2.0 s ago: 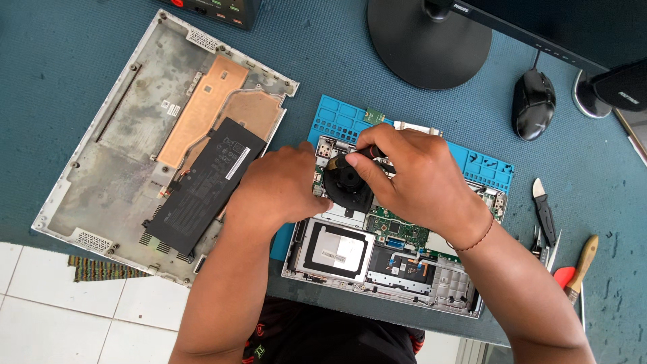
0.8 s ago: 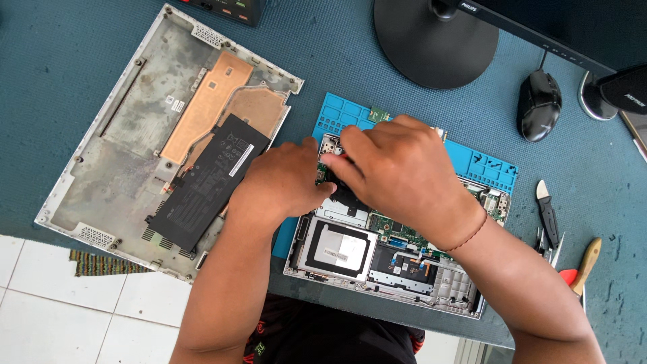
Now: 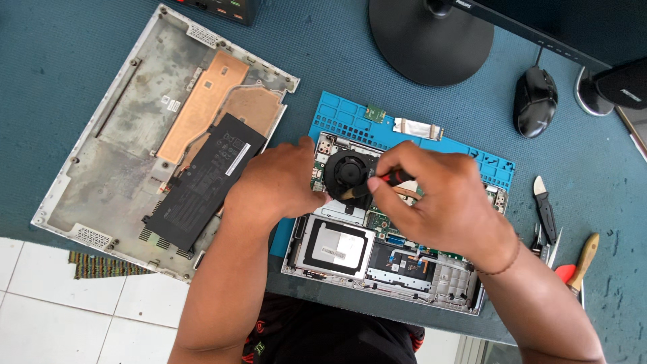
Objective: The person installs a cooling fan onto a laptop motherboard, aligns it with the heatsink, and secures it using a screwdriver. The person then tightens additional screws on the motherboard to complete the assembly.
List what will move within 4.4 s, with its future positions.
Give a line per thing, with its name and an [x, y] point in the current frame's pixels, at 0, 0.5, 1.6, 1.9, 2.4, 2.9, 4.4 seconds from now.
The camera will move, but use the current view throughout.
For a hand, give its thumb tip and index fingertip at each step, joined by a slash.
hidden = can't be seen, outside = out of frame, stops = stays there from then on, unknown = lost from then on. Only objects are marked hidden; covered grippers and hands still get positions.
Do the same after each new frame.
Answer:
small black and red brush: [382, 182] [372, 179] [343, 201] [403, 190] [491, 174] [549, 189] [460, 217]
foil-wrapped SSD stick: [418, 128] [418, 128] [418, 128] [418, 128] [418, 128] [418, 128] [439, 131]
left hand: [330, 202]/[305, 155] [329, 204]/[305, 156] [326, 203]/[305, 166] [320, 192]/[301, 170] [340, 135]/[320, 151] [357, 157]/[341, 133] [405, 147]/[411, 137]
right hand: [374, 181]/[381, 173] [362, 183]/[371, 176] [341, 201]/[354, 200] [337, 205]/[373, 195] [494, 176]/[513, 165] [565, 189]/[575, 169] [466, 232]/[454, 223]

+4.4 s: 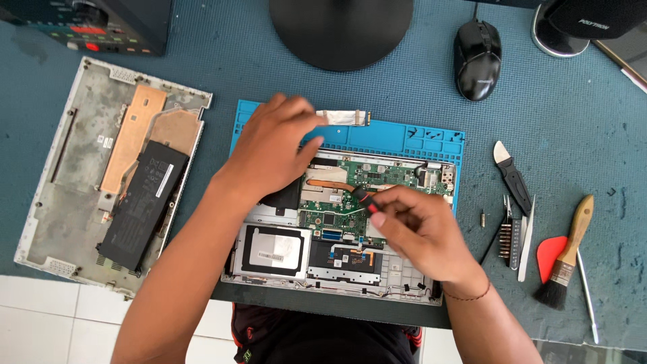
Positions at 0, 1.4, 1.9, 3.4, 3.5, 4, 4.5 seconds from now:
small black and red brush: [370, 205] [408, 189] [348, 253] [340, 218] [347, 215] [335, 237] [342, 243]
foil-wrapped SSD stick: [342, 118] [237, 184] [254, 272] [261, 222] [263, 221] [270, 239] [280, 260]
left hand: [319, 140]/[323, 129] [215, 192]/[217, 181] [238, 278]/[245, 268] [248, 230]/[253, 214] [246, 230]/[253, 212] [272, 300]/[286, 283] [286, 310]/[275, 254]
right hand: [376, 219]/[366, 211] [393, 197]/[387, 200] [325, 268]/[337, 263] [309, 243]/[313, 199] [315, 238]/[320, 196] [314, 264]/[303, 266] [306, 273]/[311, 268]

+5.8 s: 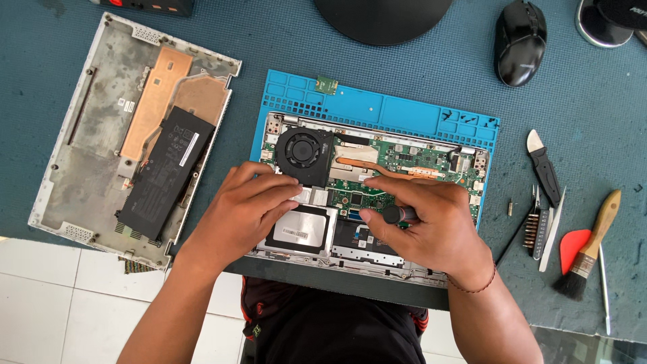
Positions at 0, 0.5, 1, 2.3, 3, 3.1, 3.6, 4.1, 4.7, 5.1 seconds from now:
small black and red brush: [400, 214] [402, 215] [402, 214] [397, 229] [420, 202] [418, 204] [418, 204] [419, 204] [417, 204] [413, 203]
foil-wrapped SSD stick: [307, 196] [312, 196] [313, 196] [319, 234] [308, 191] [308, 192] stops
left hand: [294, 202]/[299, 191] [297, 202]/[303, 188] [299, 203]/[305, 192] [306, 236]/[317, 230] [286, 199]/[299, 187] [287, 201]/[299, 188] [292, 204]/[303, 192] stops
right hand: [363, 212]/[370, 183] [364, 213]/[370, 184] [365, 212]/[371, 185] [356, 234]/[345, 231] [379, 201]/[371, 196] [377, 201]/[369, 195] stops

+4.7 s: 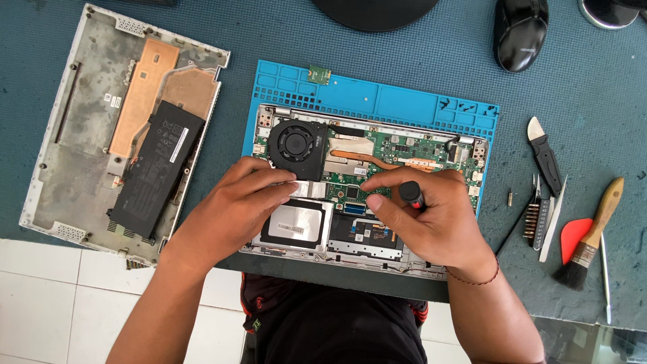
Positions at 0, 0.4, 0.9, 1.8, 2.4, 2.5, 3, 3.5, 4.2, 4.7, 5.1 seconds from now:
small black and red brush: [412, 197] [409, 197] [408, 198] [405, 198] [404, 196] [405, 196] [405, 196] [374, 202] [333, 194] [337, 182] [332, 182]
right hand: [371, 197]/[365, 190] [368, 196]/[365, 191] [368, 196]/[364, 191] [365, 196]/[361, 188] [364, 195]/[361, 188] [364, 195]/[361, 188] [365, 194]/[361, 187] [349, 199]/[345, 189] [327, 203]/[322, 181] [332, 191]/[326, 176] [332, 191]/[327, 179]

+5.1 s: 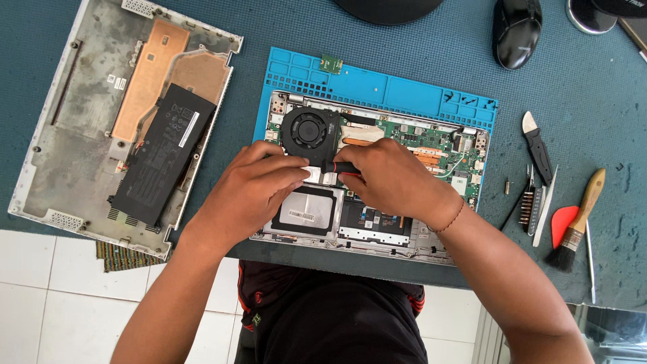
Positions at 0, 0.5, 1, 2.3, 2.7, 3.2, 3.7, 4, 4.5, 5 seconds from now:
small black and red brush: [345, 169] [343, 167] [339, 165] [419, 143] [440, 154] [447, 156] [448, 155] [465, 149] [502, 160] [489, 167]
left hand: [298, 180]/[304, 182] [298, 179]/[303, 183] [298, 179]/[303, 184] [296, 181]/[318, 184] [292, 180]/[318, 184] [290, 182]/[326, 178] [294, 181]/[327, 178] [293, 183]/[330, 179] [282, 180]/[329, 179] [291, 180]/[332, 179]
right hand: [345, 178]/[339, 166] [340, 177]/[337, 167] [333, 174]/[322, 162] [389, 167]/[401, 160] [407, 174]/[414, 166] [411, 170]/[421, 166] [413, 169]/[422, 167] [423, 159]/[433, 160] [480, 157]/[507, 185] [454, 165]/[487, 187]

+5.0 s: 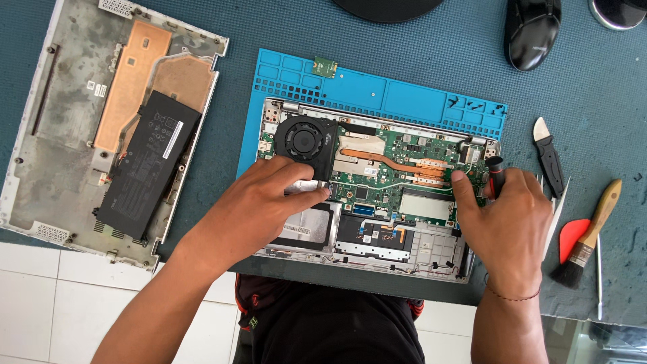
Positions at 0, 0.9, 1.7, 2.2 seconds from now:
small black and red brush: [495, 179] [495, 180] [357, 237] [347, 237]
left hand: [282, 192]/[325, 192] [279, 192]/[327, 193] [280, 212]/[279, 185] [280, 212]/[278, 187]
right hand: [457, 175]/[492, 199] [454, 173]/[494, 200] [370, 218]/[369, 231] [373, 212]/[357, 224]

